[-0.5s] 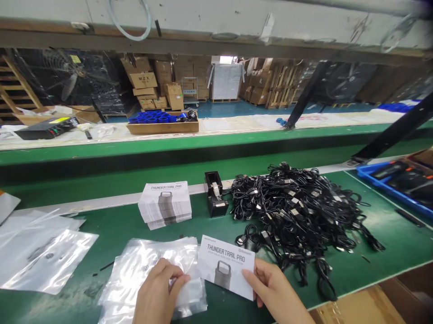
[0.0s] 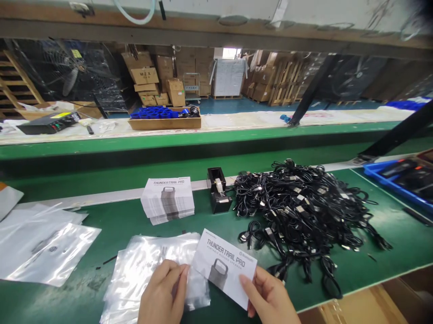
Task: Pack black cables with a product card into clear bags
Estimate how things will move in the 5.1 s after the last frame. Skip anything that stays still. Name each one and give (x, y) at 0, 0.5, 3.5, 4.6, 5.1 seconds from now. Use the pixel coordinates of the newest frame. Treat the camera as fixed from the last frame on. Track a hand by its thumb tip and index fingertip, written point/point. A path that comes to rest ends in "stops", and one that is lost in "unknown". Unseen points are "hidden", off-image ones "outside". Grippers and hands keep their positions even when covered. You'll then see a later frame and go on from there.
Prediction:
white product card: (224, 267) (230, 269) (171, 263) (176, 301) (168, 313)
clear plastic bag: (159, 277) (164, 286) hidden hidden hidden
coiled black cable: hidden hidden hidden (171, 317) (174, 299)
left hand: (186, 271)/(190, 274) (189, 269)/(189, 278) (166, 257)/(163, 257) unknown
right hand: (237, 275)/(231, 274) (244, 277)/(235, 272) (170, 293)/(173, 290) (227, 289)/(223, 285) (218, 278)/(217, 283)

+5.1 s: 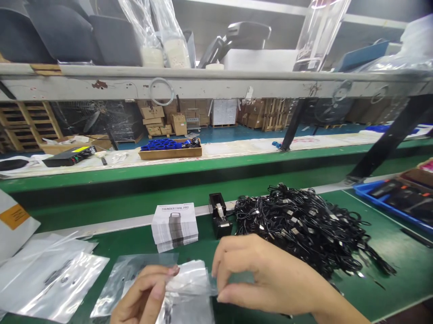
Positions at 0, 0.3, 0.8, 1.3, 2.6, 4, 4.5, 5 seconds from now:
white product card: (186, 306) (187, 299) (188, 290) (191, 295) (194, 279) (176, 293) hidden hidden
clear plastic bag: (188, 300) (188, 295) (188, 288) (191, 295) (195, 286) (177, 297) hidden hidden
coiled black cable: (188, 304) (189, 297) (190, 287) (189, 308) (196, 300) (181, 316) hidden hidden
right hand: (221, 280)/(220, 284) (208, 301)/(201, 237) (200, 259)/(196, 267) (206, 250)/(196, 266) (227, 214)/(228, 225) (194, 298)/(204, 300) (177, 244)/(170, 216) (180, 229)/(176, 226)

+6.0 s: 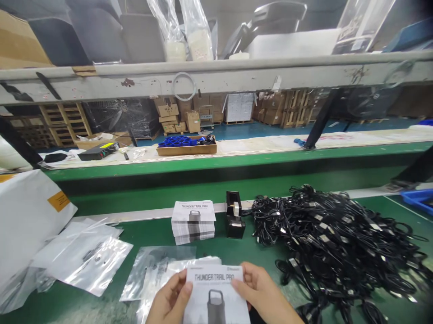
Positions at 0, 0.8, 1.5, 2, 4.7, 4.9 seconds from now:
white product card: (215, 297) (234, 313) (251, 300) (246, 296) (200, 301) (190, 294)
clear plastic bag: (166, 286) (185, 293) (183, 296) (185, 296) (198, 294) (195, 293)
left hand: (190, 279)/(195, 277) (196, 296)/(191, 276) (212, 292)/(210, 297) (211, 287)/(211, 305) (207, 278)/(206, 285) (175, 255)/(172, 249)
right hand: (230, 281)/(232, 284) (265, 297)/(249, 291) (267, 290)/(265, 295) (269, 294)/(274, 311) (214, 285)/(213, 309) (185, 290)/(191, 286)

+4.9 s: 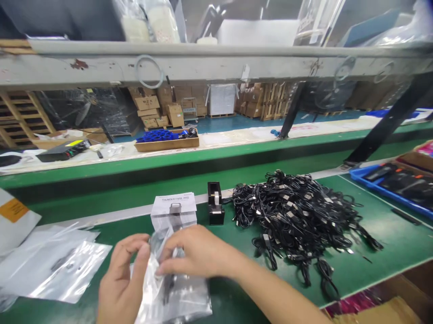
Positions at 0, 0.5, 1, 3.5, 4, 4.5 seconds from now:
white product card: (169, 283) (174, 299) (181, 275) hidden hidden hidden
clear plastic bag: (169, 281) (173, 290) (180, 276) hidden hidden hidden
coiled black cable: (168, 286) (185, 311) (181, 286) hidden hidden hidden
pile of black cables: (296, 216) (296, 216) (296, 216) (294, 209) (285, 216) (284, 219)
left hand: (148, 248)/(147, 244) (157, 271)/(163, 276) (168, 259)/(171, 254) unknown
right hand: (157, 279)/(166, 275) (186, 297)/(186, 289) (196, 243)/(191, 247) (295, 231)/(304, 225) (252, 243)/(264, 224) (252, 248)/(270, 234)

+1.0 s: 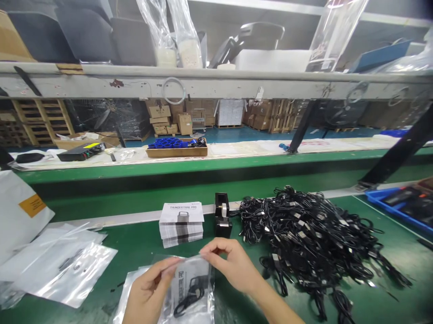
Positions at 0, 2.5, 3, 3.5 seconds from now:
pile of black cables: (311, 238) (307, 230) (299, 237) (297, 239)
right hand: (206, 256)/(200, 259) (309, 254)/(319, 248) (262, 262)/(275, 242) (262, 268)/(280, 254)

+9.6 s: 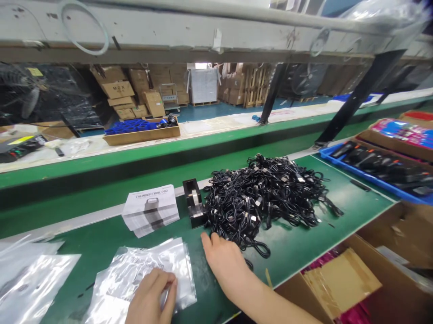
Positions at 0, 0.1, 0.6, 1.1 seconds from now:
white product card: (145, 282) (138, 281) (139, 283) (139, 290)
coiled black cable: hidden (203, 259) (189, 257) (166, 272)
left hand: (178, 283)/(177, 290) (176, 280)/(175, 288) (171, 277)/(172, 278) (169, 278)/(169, 281)
right hand: (218, 250)/(208, 242) (205, 262)/(196, 253) (198, 254)/(203, 248) (177, 277)/(175, 279)

